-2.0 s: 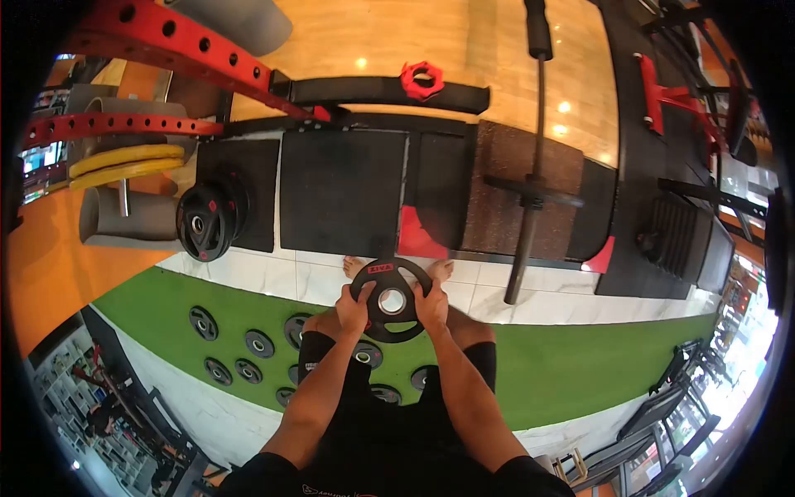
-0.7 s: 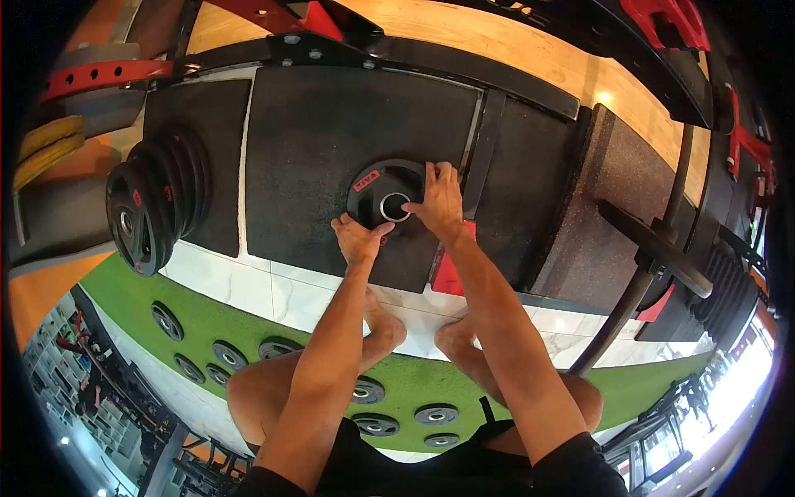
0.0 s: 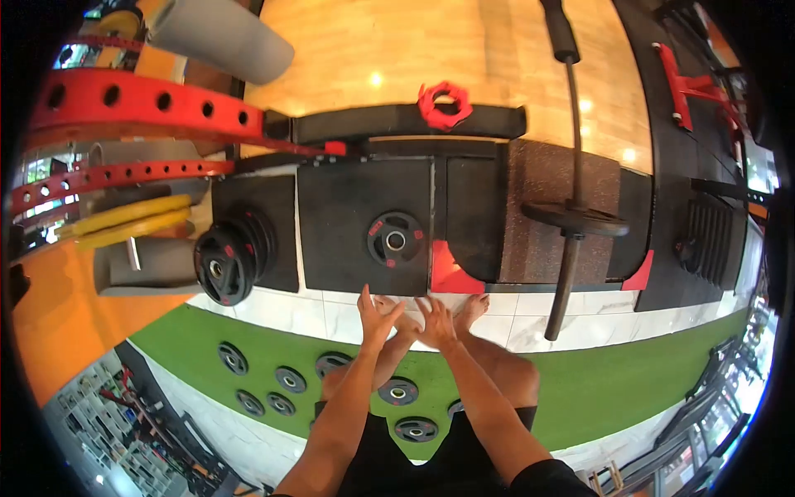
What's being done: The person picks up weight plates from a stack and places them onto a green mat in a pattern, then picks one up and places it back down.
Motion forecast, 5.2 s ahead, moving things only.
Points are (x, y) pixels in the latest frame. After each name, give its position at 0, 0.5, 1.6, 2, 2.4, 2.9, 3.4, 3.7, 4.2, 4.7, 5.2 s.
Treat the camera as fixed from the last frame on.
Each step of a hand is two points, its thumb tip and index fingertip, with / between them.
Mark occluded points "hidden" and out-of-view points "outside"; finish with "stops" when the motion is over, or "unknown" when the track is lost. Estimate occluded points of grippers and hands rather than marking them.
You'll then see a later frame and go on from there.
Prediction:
left hand: (401, 305)/(365, 285) (419, 380)/(377, 344) (352, 478)/(292, 399) outside/(249, 446) outside/(337, 477) outside outside outside outside outside outside
right hand: (415, 331)/(418, 297) (449, 413)/(464, 375) (408, 451)/(421, 406) (360, 462)/(339, 419) (395, 496)/(359, 460) outside outside outside outside outside outside

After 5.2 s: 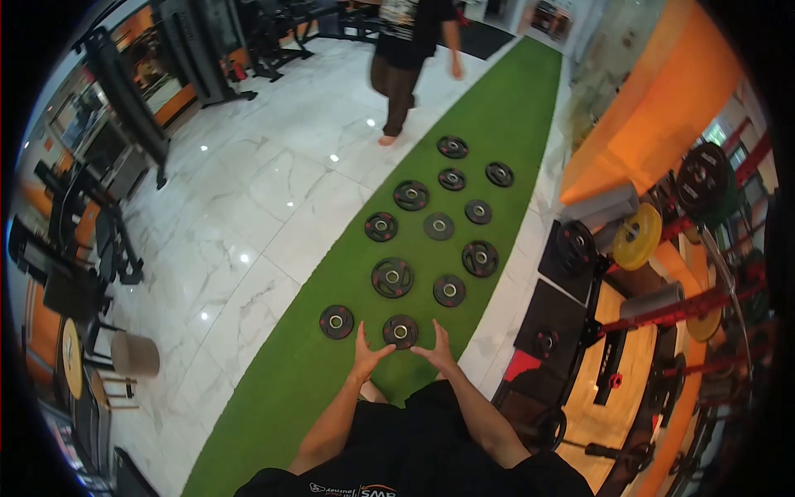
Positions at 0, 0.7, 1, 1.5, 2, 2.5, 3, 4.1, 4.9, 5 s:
small black weight plate with red markings: (400, 332) (400, 332) (400, 332) (402, 331) (401, 332) (403, 341) (415, 346) (452, 339) (537, 350) (542, 351)
left hand: (394, 343)/(362, 320) (412, 329)/(390, 305) (403, 326)/(386, 309) (400, 331)/(388, 314) (399, 331)/(389, 316) (402, 336)/(395, 322) (414, 339)/(403, 316) (449, 331)/(445, 303) (548, 345)/(544, 319) (552, 345)/(551, 319)
right hand: (411, 350)/(435, 320) (430, 331)/(451, 313) (417, 328)/(434, 320) (404, 330)/(421, 324) (405, 332)/(420, 324) (407, 340)/(422, 337) (423, 345)/(447, 335) (472, 332)/(486, 341) (556, 350)/(553, 364) (562, 352)/(558, 365)

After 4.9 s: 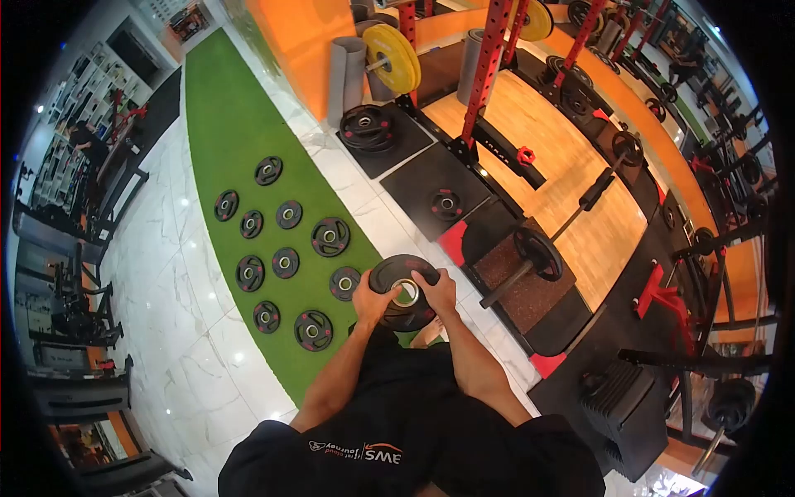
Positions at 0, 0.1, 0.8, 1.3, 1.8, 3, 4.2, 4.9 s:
small black weight plate with red markings: (404, 292) (410, 284) (416, 217) (432, 205) (449, 205) (445, 209) (448, 202) (446, 202)
left hand: (399, 287)/(372, 271) (405, 277)/(378, 260) (409, 190)/(398, 194) (427, 176)/(414, 181) (448, 189)/(431, 188) (442, 208)/(432, 194) (444, 202)/(436, 189) (442, 190)/(435, 185)
right hand: (414, 274)/(434, 274) (422, 265)/(439, 268) (439, 204)/(450, 220) (455, 194)/(462, 209) (464, 195)/(473, 207) (450, 209)/(464, 203) (452, 202)/(464, 195) (444, 206)/(460, 209)

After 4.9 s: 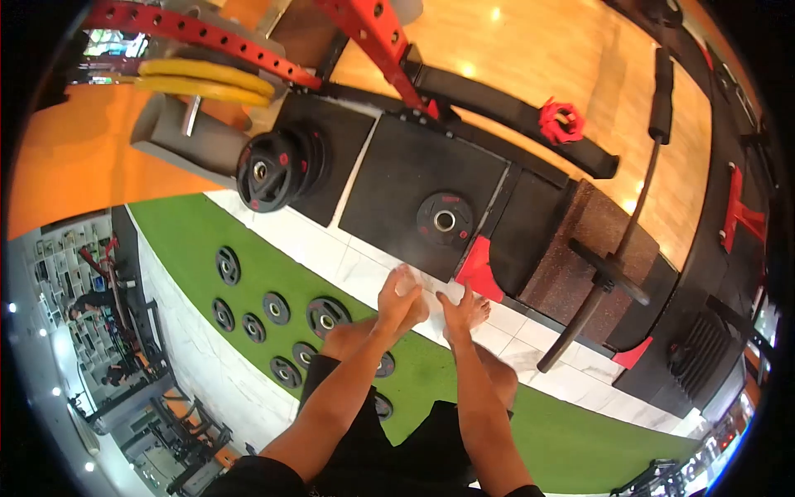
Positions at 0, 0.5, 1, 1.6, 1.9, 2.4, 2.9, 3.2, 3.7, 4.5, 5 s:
left hand: (420, 287)/(403, 270) (402, 397)/(382, 368) (343, 466)/(321, 428) outside outside outside outside outside outside/(319, 490) (355, 408)/(345, 409) (369, 367)/(359, 373)
right hand: (438, 297)/(467, 278) (442, 370)/(479, 337) (380, 440)/(412, 389) outside/(372, 481) outside/(364, 496) outside outside outside outside/(323, 479) (355, 399)/(351, 377) (370, 365)/(360, 347)

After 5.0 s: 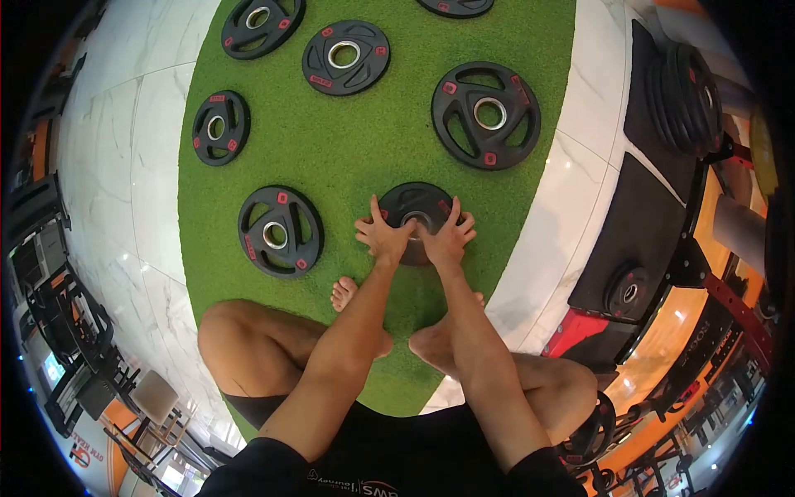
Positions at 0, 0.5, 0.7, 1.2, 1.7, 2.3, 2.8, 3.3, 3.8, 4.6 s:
small black weight plate with red markings: (416, 222) (423, 243) (430, 292) outside hidden hidden hidden hidden hidden outside
left hand: (413, 227)/(373, 198) (416, 246)/(385, 211) (423, 298)/(387, 254) outside unknown
right hand: (421, 227)/(459, 199) (432, 248)/(470, 228) (441, 300)/(484, 281) outside unknown

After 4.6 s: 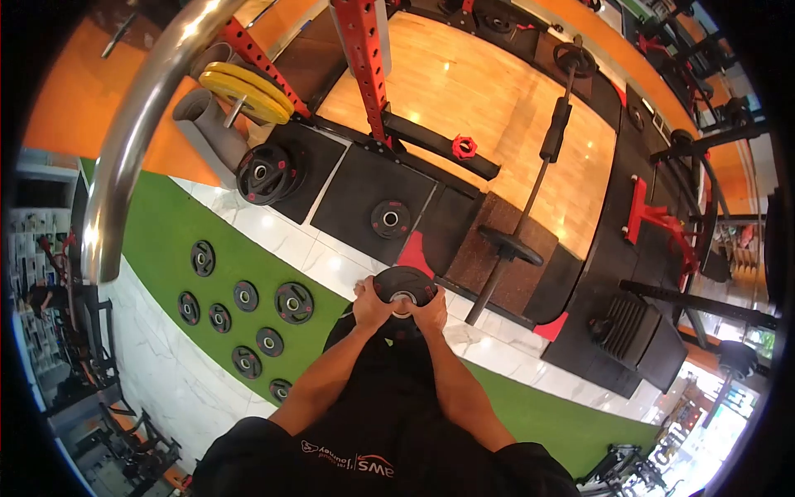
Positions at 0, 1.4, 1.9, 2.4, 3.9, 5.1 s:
small black weight plate with red markings: (402, 302) (390, 218) stops
left hand: (394, 301)/(371, 275) (387, 215)/(375, 199) (386, 217)/(374, 201) (380, 241)/(367, 223) (313, 338)/(304, 319) (356, 449)/(350, 437)
right hand: (406, 302)/(439, 285) (396, 218)/(414, 209) (394, 216)/(411, 207) (391, 250)/(415, 234) (359, 295)/(363, 268) (347, 401)/(334, 385)

